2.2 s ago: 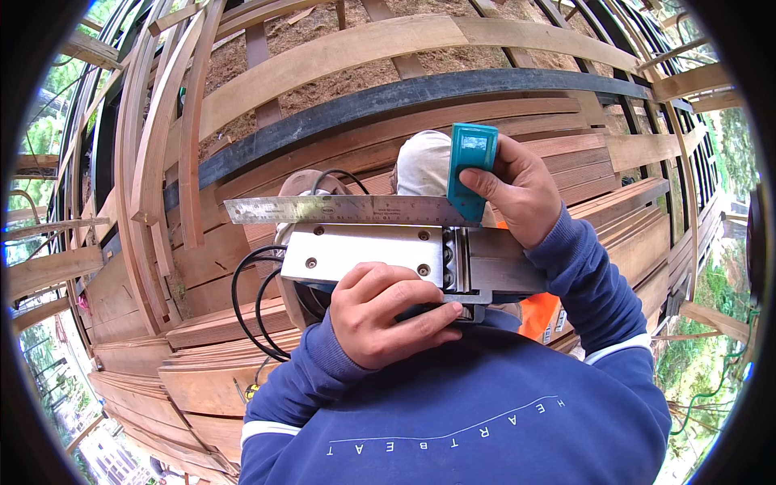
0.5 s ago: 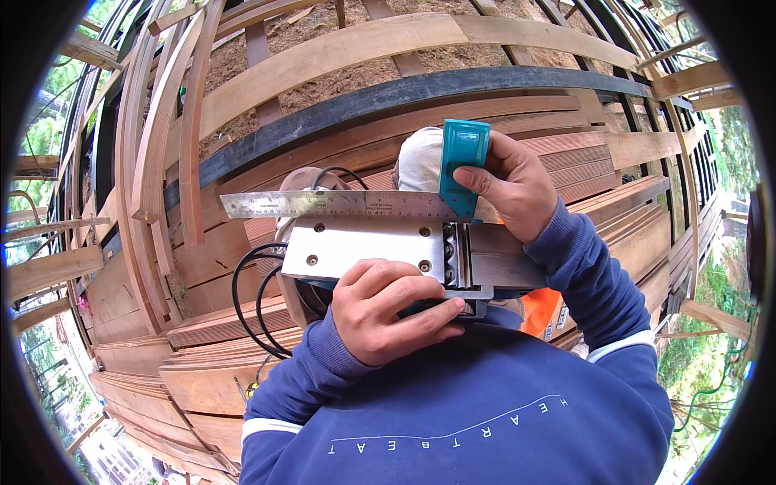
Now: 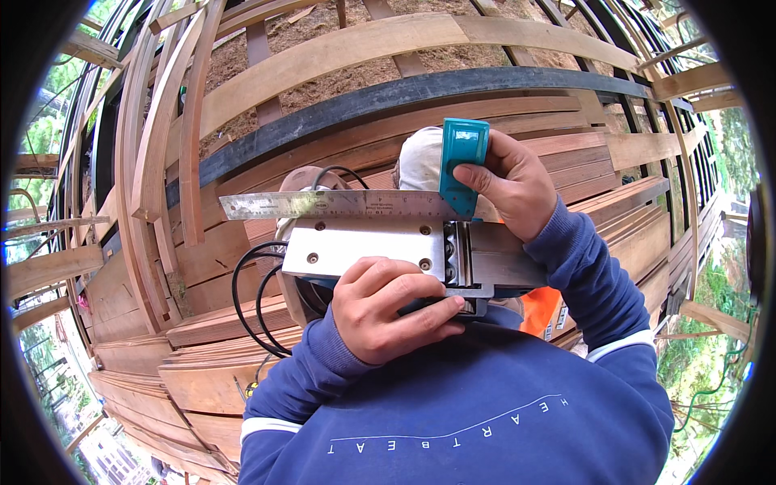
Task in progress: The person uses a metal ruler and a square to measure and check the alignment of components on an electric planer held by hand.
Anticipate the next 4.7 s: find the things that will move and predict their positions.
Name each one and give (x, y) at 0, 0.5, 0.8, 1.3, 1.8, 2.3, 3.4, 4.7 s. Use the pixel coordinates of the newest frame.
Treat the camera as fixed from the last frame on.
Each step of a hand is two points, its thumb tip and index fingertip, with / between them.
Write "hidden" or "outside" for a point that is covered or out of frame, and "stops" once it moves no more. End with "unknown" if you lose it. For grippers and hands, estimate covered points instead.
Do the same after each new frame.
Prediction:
right hand: (456, 172)/(445, 141) (456, 172)/(445, 143) (457, 172)/(445, 141) (457, 172)/(445, 143) (457, 173)/(445, 142) (457, 172)/(445, 141) (456, 172)/(445, 143) (483, 192)/(475, 152)

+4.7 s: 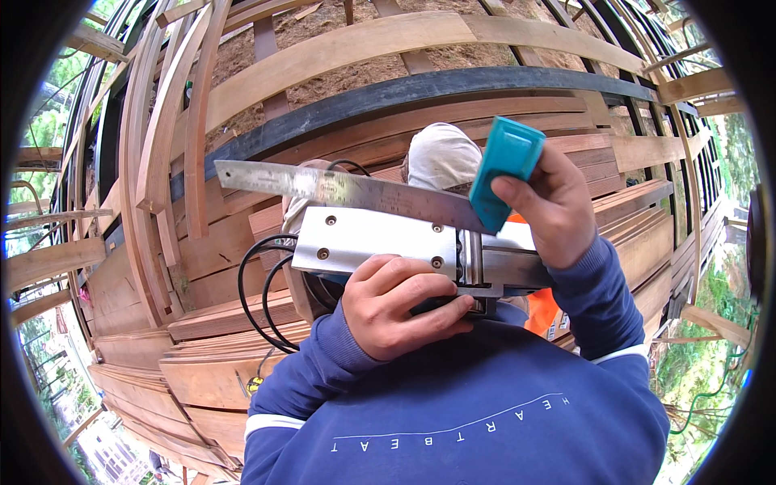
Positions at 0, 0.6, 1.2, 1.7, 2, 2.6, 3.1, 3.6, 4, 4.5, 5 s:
steel try square with teal handle: (412, 201) (414, 258) (414, 262) (413, 264) (414, 264) (413, 266) (413, 266) (414, 269) stops
blue electric planer with silver sole: (415, 247) (403, 229) (405, 230) (405, 232) (406, 232) stops
right hand: (493, 186)/(484, 147) (492, 232)/(487, 191) (483, 238)/(480, 198) (482, 240)/(477, 198) (480, 240)/(477, 201) (481, 241)/(477, 205) (480, 241)/(476, 205) (479, 245)/(476, 210) (479, 246)/(475, 211) (478, 249)/(474, 209) (487, 240)/(482, 200)

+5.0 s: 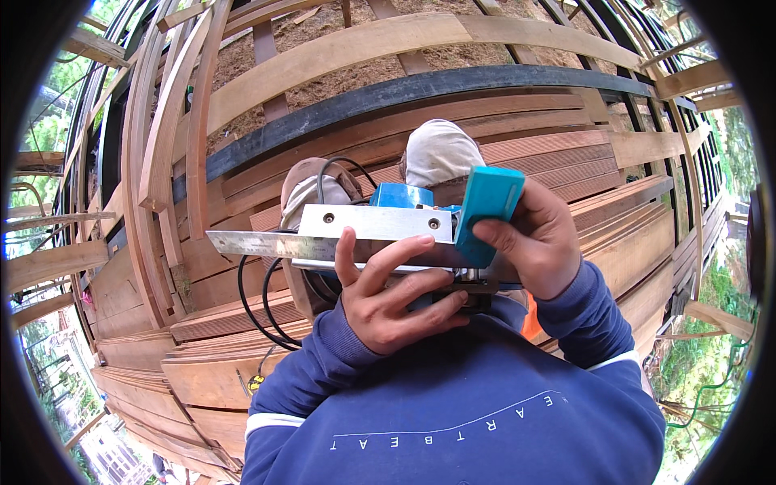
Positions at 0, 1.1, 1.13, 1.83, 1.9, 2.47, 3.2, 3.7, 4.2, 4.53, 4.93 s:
steel try square with teal handle: (412, 258) (402, 197) stops
blue electric planer with silver sole: (403, 228) (410, 240) (410, 240) (410, 243) (410, 243) (411, 243) (411, 244) (411, 244) hidden hidden hidden
right hand: (479, 226)/(474, 188) (468, 172)/(461, 141) stops

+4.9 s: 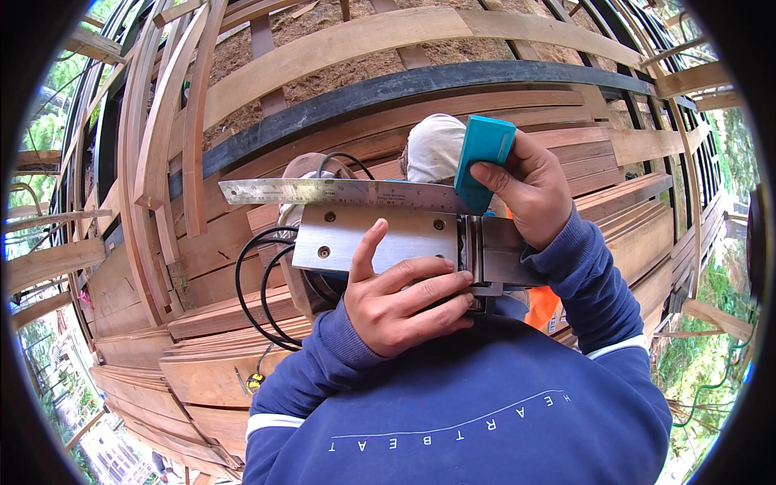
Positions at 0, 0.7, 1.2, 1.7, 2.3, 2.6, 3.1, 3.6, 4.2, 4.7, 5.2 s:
steel try square with teal handle: (405, 195) (407, 197) (407, 197) (407, 198) (413, 188) (418, 215) (410, 248) stops
blue electric planer with silver sole: hidden (414, 243) (414, 244) (413, 244) (413, 239) (412, 241) (408, 217) stops
right hand: (473, 168)/(466, 138) (474, 174)/(466, 141) (474, 175)/(467, 141) (473, 173)/(466, 141) (489, 165)/(482, 136) (507, 196)/(502, 161) (486, 221)/(483, 185) (476, 211)/(469, 179) unknown

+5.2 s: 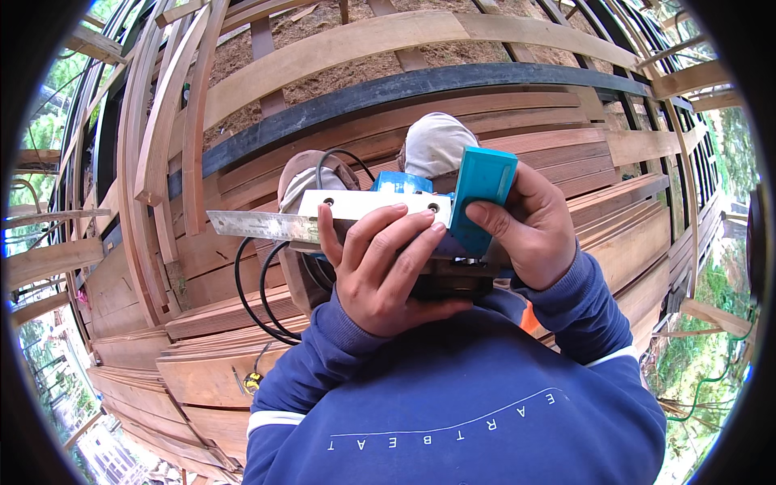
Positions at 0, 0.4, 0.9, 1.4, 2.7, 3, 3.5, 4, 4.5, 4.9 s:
steel try square with teal handle: (405, 238) (408, 213) (421, 177) (412, 184) (405, 187) stops
blue electric planer with silver sole: (406, 205) (418, 251) (410, 226) (410, 227) hidden (411, 230) stops
left hand: (467, 301)/(436, 226) (463, 302)/(446, 267) (458, 306)/(461, 269) (458, 306)/(462, 264) unknown
right hand: (470, 207)/(466, 177) (489, 194)/(487, 159) (506, 156)/(502, 134) (487, 154)/(479, 130) (468, 154)/(458, 129) (467, 153)/(458, 131) (467, 154)/(459, 132) (468, 158)/(459, 132) (468, 162)/(460, 134) (468, 166)/(460, 137)

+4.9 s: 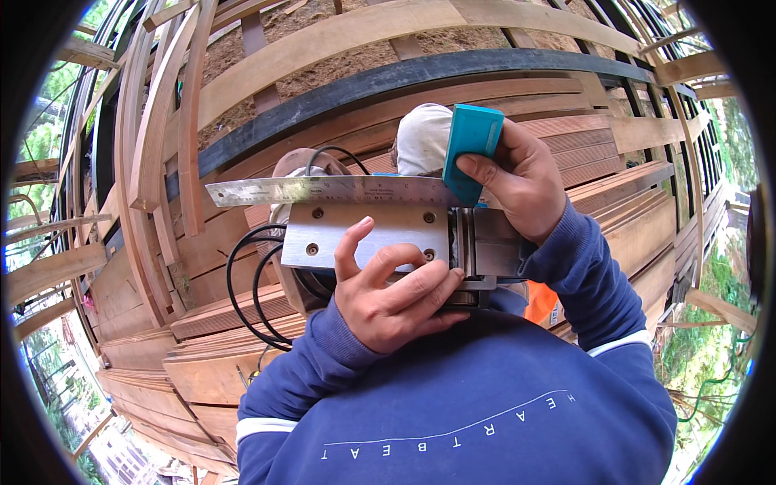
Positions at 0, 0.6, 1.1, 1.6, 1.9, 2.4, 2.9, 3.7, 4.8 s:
steel try square with teal handle: (395, 190) (392, 193) (406, 224) (383, 224) (371, 219) (375, 222) (379, 227) (394, 183) (446, 169)
blue electric planer with silver sole: (403, 233) (401, 230) (404, 243) (393, 253) (382, 250) (383, 236) (383, 243) (383, 219) (418, 239)
left hand: (448, 312)/(452, 273) (448, 310)/(453, 272) (448, 313)/(443, 286) (446, 291)/(426, 260) (453, 286)/(414, 239) (459, 282)/(410, 214) (462, 289)/(414, 219) (457, 298)/(424, 244) (447, 312)/(460, 278)
right hand: (461, 160)/(452, 129) (461, 170)/(453, 133) (508, 208)/(506, 162) (467, 184)/(453, 142) (442, 169)/(425, 138) (440, 170)/(431, 144) (447, 176)/(437, 150) (491, 162)/(486, 135) (543, 192)/(541, 171)

